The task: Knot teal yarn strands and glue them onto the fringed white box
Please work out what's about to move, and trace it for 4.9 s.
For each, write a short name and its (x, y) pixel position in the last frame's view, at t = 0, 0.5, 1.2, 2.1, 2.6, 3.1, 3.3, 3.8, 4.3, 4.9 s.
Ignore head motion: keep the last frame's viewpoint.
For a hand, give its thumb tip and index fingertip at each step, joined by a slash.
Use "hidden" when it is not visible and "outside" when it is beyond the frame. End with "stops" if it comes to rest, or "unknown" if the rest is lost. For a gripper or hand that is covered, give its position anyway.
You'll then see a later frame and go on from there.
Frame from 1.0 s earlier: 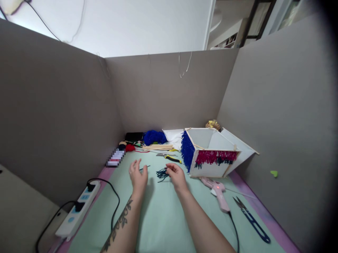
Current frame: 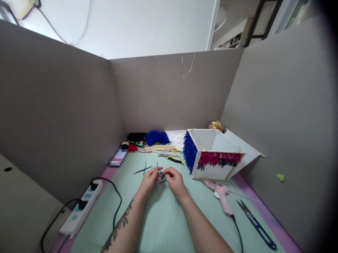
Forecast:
teal yarn strand: (160, 171) (165, 172) (162, 173) (163, 173) (163, 173) (163, 173) (163, 171) (163, 169) (170, 172) hidden
left hand: (160, 168)/(163, 172) (160, 169)/(160, 172) (163, 176)/(163, 179) (162, 176)/(163, 178) (162, 174)/(162, 178) (164, 172)/(162, 175) (162, 174)/(163, 171) (156, 168)/(157, 170) unknown
right hand: (166, 174)/(163, 175) (161, 178)/(157, 177) (163, 174)/(163, 173) (164, 174)/(165, 176) (166, 175)/(165, 176) (166, 173)/(164, 175) (165, 173)/(163, 175) (170, 168)/(169, 169) (175, 169)/(173, 167) (180, 166)/(179, 162)

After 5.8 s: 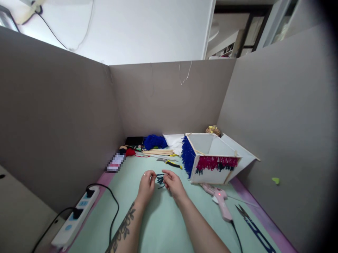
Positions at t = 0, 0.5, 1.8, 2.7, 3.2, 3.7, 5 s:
teal yarn strand: (160, 175) (173, 172) (156, 177) (160, 179) (159, 179) (161, 178) (159, 174)
left hand: (155, 175)/(156, 177) (138, 170)/(136, 167) (159, 176)/(158, 179) (160, 181)/(162, 183) (160, 178)/(160, 182) (162, 179)/(162, 183) (152, 172)/(152, 174)
right hand: (163, 174)/(162, 172) (174, 170)/(172, 172) (160, 182)/(158, 183) (161, 180)/(160, 179) (162, 177)/(163, 180) (166, 178)/(165, 180) (168, 174)/(167, 176)

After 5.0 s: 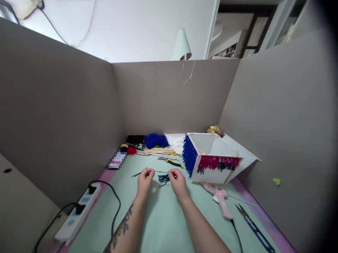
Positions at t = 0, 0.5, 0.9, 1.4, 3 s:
teal yarn strand: (162, 171) (161, 176) (162, 176) (169, 175) hidden
teal yarn strand: (137, 174) (137, 174) (137, 174) (140, 172) (165, 176)
left hand: (154, 171)/(154, 172) (160, 175)/(161, 177) (157, 174)/(158, 177) (140, 174)/(138, 168) (164, 176)/(164, 184)
right hand: (170, 172)/(169, 174) (163, 177)/(161, 179) (167, 177)/(165, 179) (175, 176)/(170, 168) (168, 173)/(167, 174)

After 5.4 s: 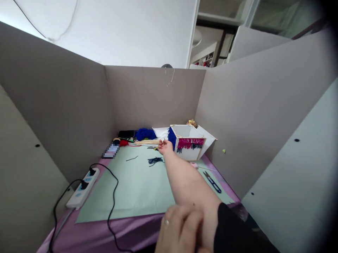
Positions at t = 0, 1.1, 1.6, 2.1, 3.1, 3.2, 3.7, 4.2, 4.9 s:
teal yarn strand: (161, 143) (161, 143) (158, 143) (152, 153) (156, 154) stops
right hand: (163, 141)/(163, 141) (161, 138)/(159, 141) (159, 141)/(159, 141) (155, 155)/(157, 154) (159, 153)/(159, 154) (159, 153)/(159, 154) (157, 157)/(157, 158) (157, 155)/(157, 158) (159, 159)/(159, 160)

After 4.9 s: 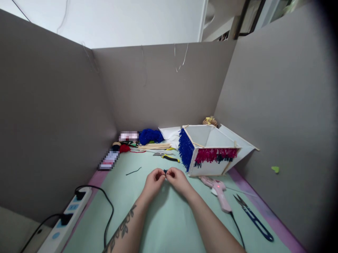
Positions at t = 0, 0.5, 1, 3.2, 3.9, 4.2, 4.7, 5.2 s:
royal blue yarn skein: (151, 136) (151, 136) (151, 136) (151, 136) (146, 130) (131, 124) (130, 137) (130, 137)
left hand: (164, 176)/(165, 176) (165, 172)/(164, 174) (159, 170)/(160, 169) (146, 166)/(146, 165) (145, 168)/(144, 167) (143, 168)/(142, 167) (141, 169)/(140, 167) (137, 170)/(139, 164)
right hand: (168, 176)/(168, 177) (168, 172)/(167, 175) (168, 171)/(167, 171) (141, 145)/(138, 150) (149, 127)/(150, 126) (133, 122)/(137, 118) (151, 135)/(157, 128) (174, 169)/(170, 166)

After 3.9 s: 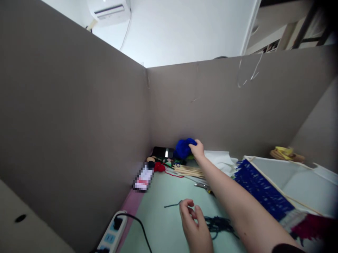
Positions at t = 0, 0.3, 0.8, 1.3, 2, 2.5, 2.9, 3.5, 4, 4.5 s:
teal yarn strand: (174, 204) (174, 204) (174, 204) (174, 204) (203, 207) (234, 221) (226, 228) (224, 222) stops
royal blue yarn skein: (185, 148) (170, 139) (166, 152) stops
left hand: (195, 206)/(192, 204) (193, 206)/(190, 203) (191, 207)/(188, 203) (185, 207)/(186, 198) (200, 209)/(201, 211) (235, 228)/(235, 240) (230, 227)/(223, 235) (227, 232)/(228, 235) (228, 231)/(228, 235) (228, 228)/(227, 234)
right hand: (190, 145)/(190, 143) (174, 138)/(178, 133) (198, 157)/(203, 150) (245, 224)/(235, 216) (233, 233)/(222, 224) (245, 224)/(236, 217) (236, 234)/(226, 229) (230, 226)/(223, 223) (231, 227)/(225, 225) (233, 234)/(229, 232)

